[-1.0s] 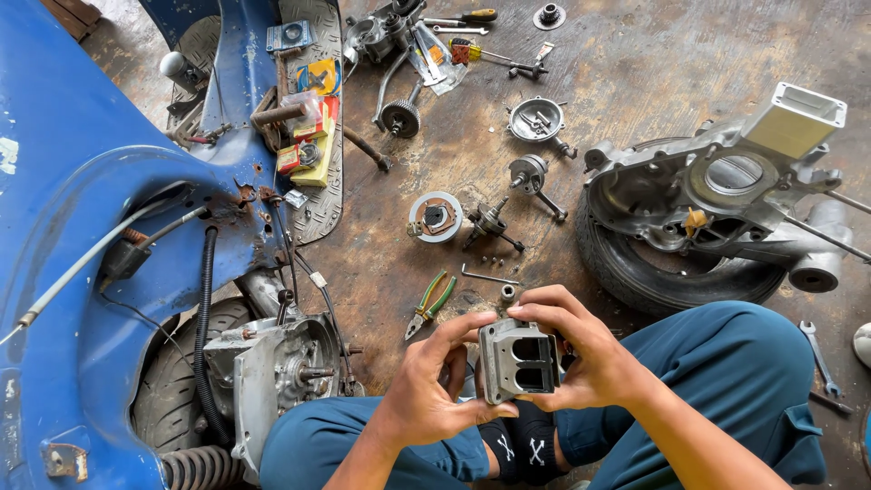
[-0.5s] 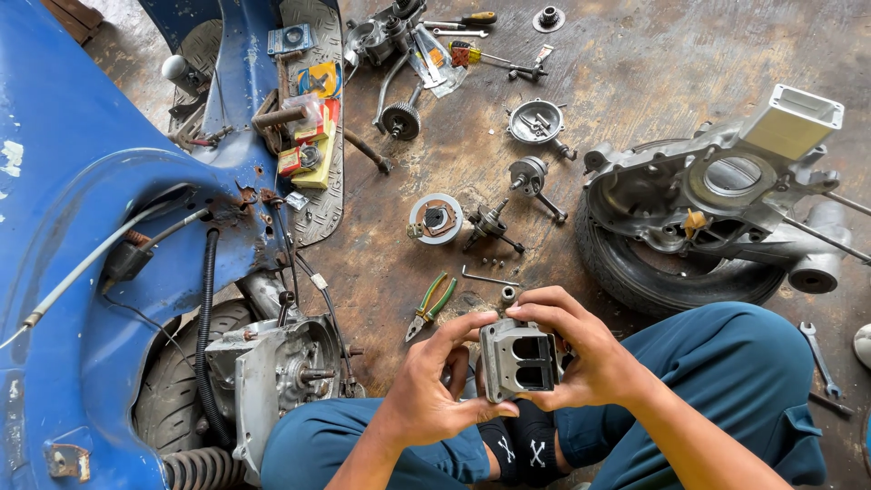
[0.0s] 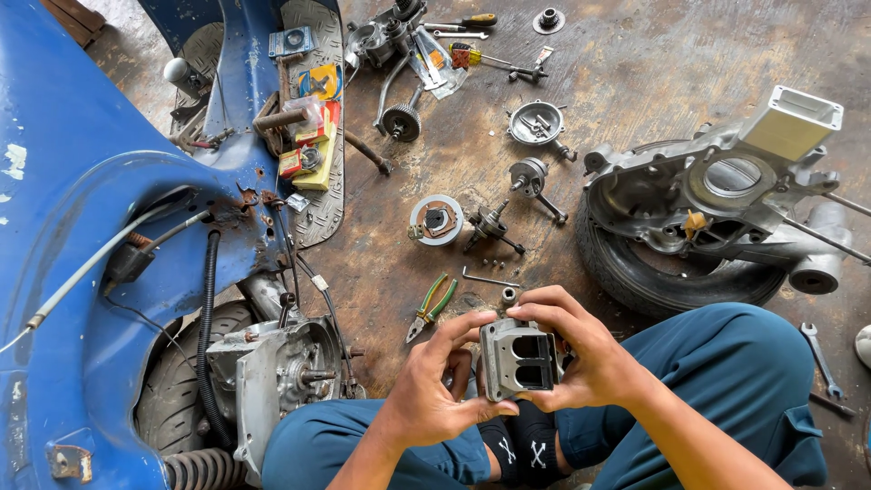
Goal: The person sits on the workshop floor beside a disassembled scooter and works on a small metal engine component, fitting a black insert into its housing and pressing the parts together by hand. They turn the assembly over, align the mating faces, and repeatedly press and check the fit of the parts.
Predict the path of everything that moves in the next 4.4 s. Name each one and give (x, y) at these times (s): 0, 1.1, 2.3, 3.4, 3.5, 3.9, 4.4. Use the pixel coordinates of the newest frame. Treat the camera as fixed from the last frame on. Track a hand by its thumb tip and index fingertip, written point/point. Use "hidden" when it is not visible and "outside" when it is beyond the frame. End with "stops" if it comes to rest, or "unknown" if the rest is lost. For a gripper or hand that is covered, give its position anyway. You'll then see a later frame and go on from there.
metal engine housing with black insert: (519, 361) (518, 357) (509, 390) (511, 388) (512, 389) (529, 395) (530, 402)
left hand: (509, 417)/(488, 313) (509, 414)/(487, 311) (469, 403)/(501, 322) (474, 392)/(508, 370) (475, 391)/(505, 377) (492, 397)/(522, 381) (495, 409)/(524, 394)
right hand: (526, 390)/(512, 315) (525, 389)/(514, 311) (522, 415)/(506, 341) (524, 418)/(501, 340) (525, 419)/(503, 340) (547, 431)/(520, 345) (550, 437)/(518, 355)

